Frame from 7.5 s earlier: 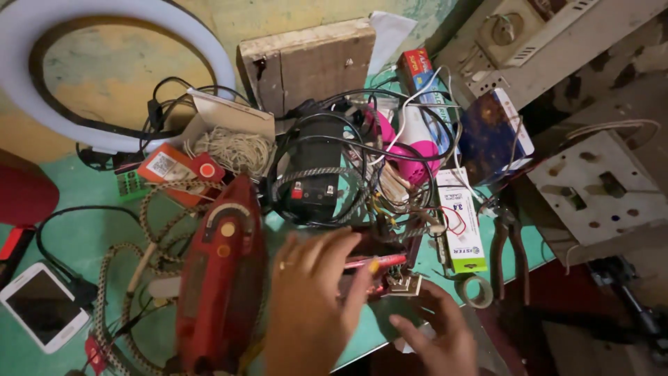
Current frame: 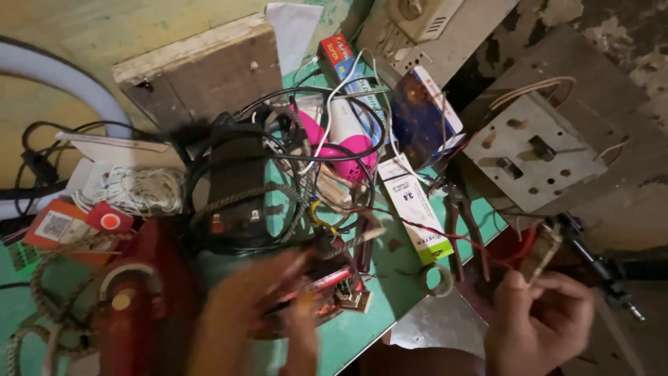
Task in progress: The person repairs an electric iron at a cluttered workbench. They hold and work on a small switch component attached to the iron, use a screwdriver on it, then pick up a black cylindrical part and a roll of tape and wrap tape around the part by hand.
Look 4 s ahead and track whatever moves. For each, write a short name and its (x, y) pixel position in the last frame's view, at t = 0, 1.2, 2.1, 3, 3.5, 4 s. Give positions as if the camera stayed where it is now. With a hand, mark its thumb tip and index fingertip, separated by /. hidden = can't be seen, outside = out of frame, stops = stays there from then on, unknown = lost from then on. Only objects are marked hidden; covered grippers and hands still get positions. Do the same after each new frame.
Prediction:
small switch component with red and black wires: (541, 254) (416, 318) (382, 327) hidden hidden outside
right hand: (518, 272)/(529, 290) (413, 334)/(436, 333) (391, 369)/(407, 356) (415, 290)/(413, 284) (297, 317)/(282, 305) outside

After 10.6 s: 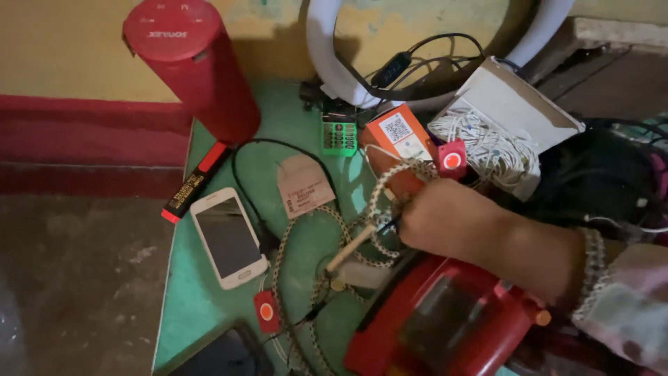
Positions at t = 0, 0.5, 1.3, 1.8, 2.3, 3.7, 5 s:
small switch component with red and black wires: hidden hidden (643, 362) (655, 348) (634, 356) outside outside
right hand: (434, 229)/(436, 230) (456, 250)/(435, 241) outside outside outside outside outside

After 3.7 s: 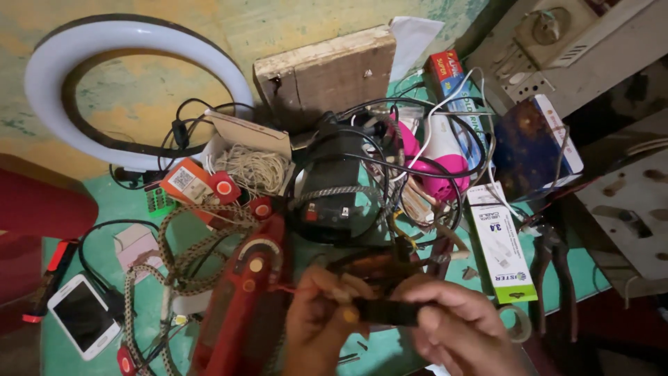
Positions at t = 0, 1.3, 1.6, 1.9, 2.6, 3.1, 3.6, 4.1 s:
small switch component with red and black wires: (344, 294) (339, 298) (335, 287) (351, 312) (385, 334) (373, 335) (371, 307) (358, 303)
roll of black electrical tape: (388, 312) (374, 298) (375, 292) (384, 298) (392, 301) (386, 299) (397, 282) (394, 278)
left hand: (359, 318)/(344, 299) (366, 294)/(351, 274) (363, 289)/(343, 281) (362, 294)/(360, 276) (383, 310)/(377, 310) (380, 316)/(372, 319) (372, 315)/(368, 285) (379, 319)/(380, 283)
right hand: (427, 317)/(406, 303) (399, 325)/(393, 301) (399, 315)/(390, 295) (431, 317)/(403, 293) (410, 311)/(395, 296) (402, 311)/(390, 308) (418, 304)/(392, 300) (390, 311)/(391, 291)

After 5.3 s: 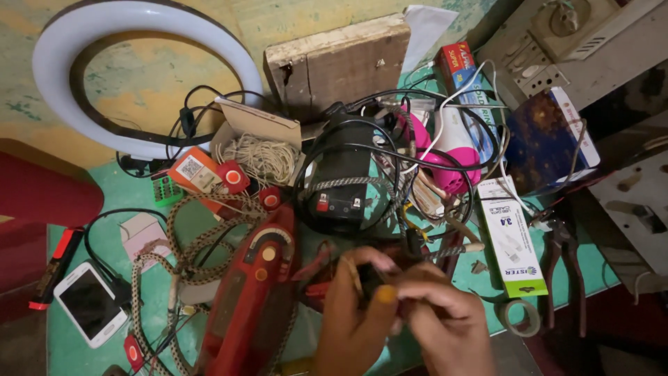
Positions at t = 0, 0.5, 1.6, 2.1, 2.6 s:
small switch component with red and black wires: (357, 280) (349, 267) (342, 263) stops
left hand: (390, 288)/(382, 264) (364, 269)/(375, 264) (360, 271)/(371, 267) (357, 267)/(370, 267) (350, 268)/(366, 263)
right hand: (407, 303)/(396, 294) (399, 302)/(388, 289) (401, 312)/(381, 296) (397, 311)/(378, 299) (395, 303)/(378, 291)

